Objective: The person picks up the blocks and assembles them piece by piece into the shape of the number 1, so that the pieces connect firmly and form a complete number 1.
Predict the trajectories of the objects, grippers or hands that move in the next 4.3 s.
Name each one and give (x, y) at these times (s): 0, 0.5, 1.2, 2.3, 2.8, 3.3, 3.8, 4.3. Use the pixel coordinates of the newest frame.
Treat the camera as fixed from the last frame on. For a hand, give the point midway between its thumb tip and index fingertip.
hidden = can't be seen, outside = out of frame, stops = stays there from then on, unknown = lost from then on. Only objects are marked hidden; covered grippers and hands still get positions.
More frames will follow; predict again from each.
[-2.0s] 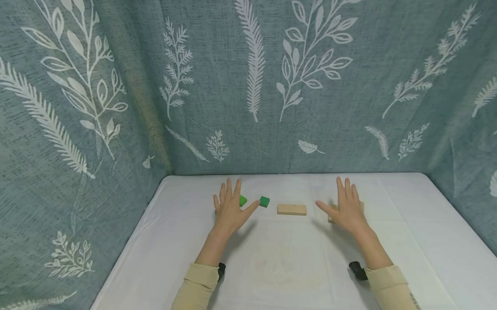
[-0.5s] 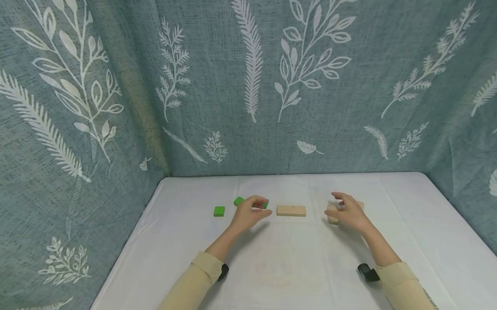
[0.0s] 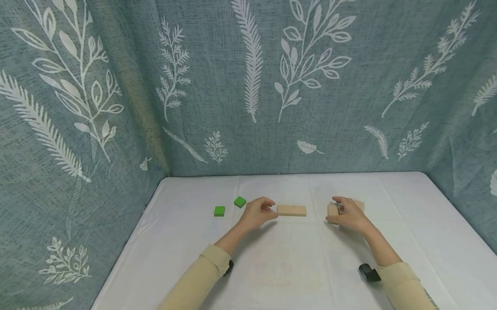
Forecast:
long light wooden block: (291, 210) (291, 210) (291, 210) (291, 211) (289, 214) (288, 219) (286, 226) (286, 238)
left hand: (266, 207) (269, 207) (271, 208) (271, 211) (270, 213) (268, 217) (264, 225) (263, 236)

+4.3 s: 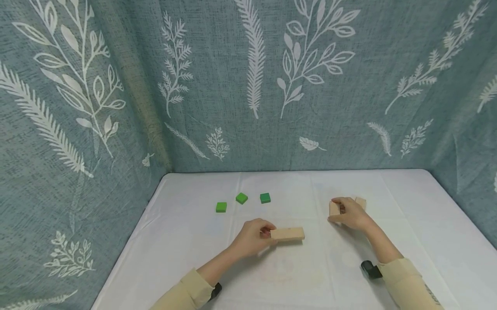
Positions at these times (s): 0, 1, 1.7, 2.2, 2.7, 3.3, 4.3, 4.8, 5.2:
long light wooden block: (287, 234) (291, 265) (294, 274) stops
short light wooden block: (335, 211) (335, 211) (335, 211) (335, 211) (335, 211) (335, 211) (331, 211) (326, 214) (321, 216)
left hand: (265, 233) (268, 262) (271, 270) stops
right hand: (318, 207) (318, 208) (319, 207) (319, 207) (322, 209) (323, 210) (320, 209) (315, 212) (310, 214)

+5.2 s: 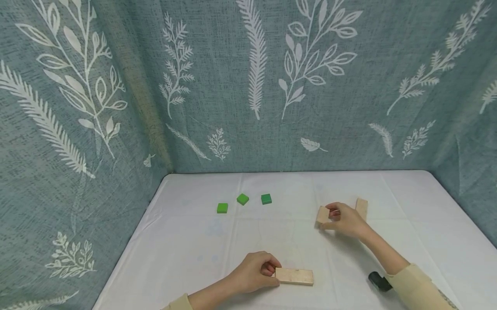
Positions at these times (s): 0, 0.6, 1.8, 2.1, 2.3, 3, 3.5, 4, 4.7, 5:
short light wooden block: (322, 217) (313, 222) (299, 241) (296, 246) (295, 249) (294, 255) stops
right hand: (311, 215) (303, 220) (289, 237) (287, 242) (285, 245) (283, 252) (282, 253) (282, 252) stops

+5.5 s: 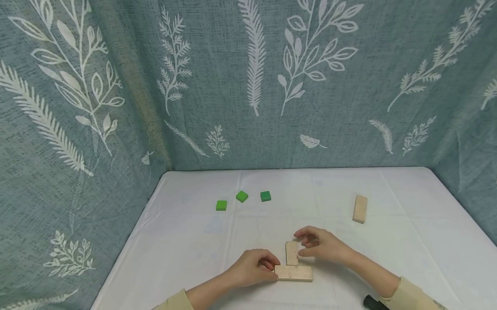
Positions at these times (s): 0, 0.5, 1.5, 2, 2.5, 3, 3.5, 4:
right hand: (285, 241) (288, 234) (304, 220) (314, 213) (325, 207) (333, 204) (342, 201) (349, 199)

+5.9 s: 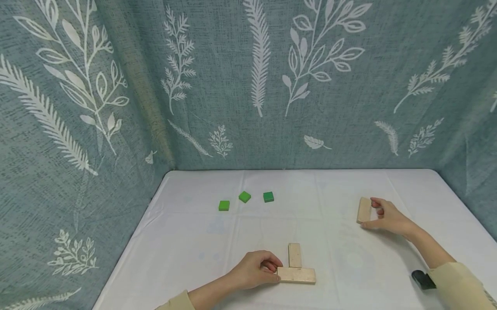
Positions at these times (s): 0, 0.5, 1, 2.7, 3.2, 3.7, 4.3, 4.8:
long light wooden block: (364, 211) (364, 211) (364, 211) (347, 210) (337, 210) (328, 213) (316, 216) (308, 220)
right hand: (352, 210) (353, 210) (353, 210) (337, 209) (328, 209) (318, 213) (307, 216) (299, 219)

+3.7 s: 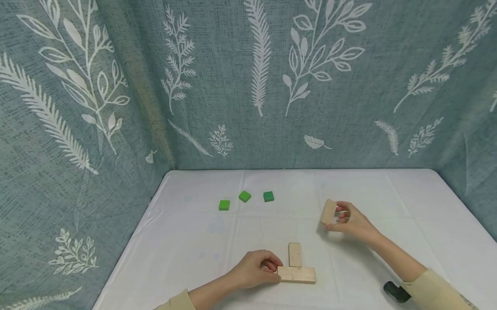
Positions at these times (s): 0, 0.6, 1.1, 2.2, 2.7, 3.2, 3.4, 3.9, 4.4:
long light wooden block: (328, 213) (317, 216) (309, 220) (298, 226) stops
right hand: (319, 212) (307, 216) (300, 219) (289, 224) stops

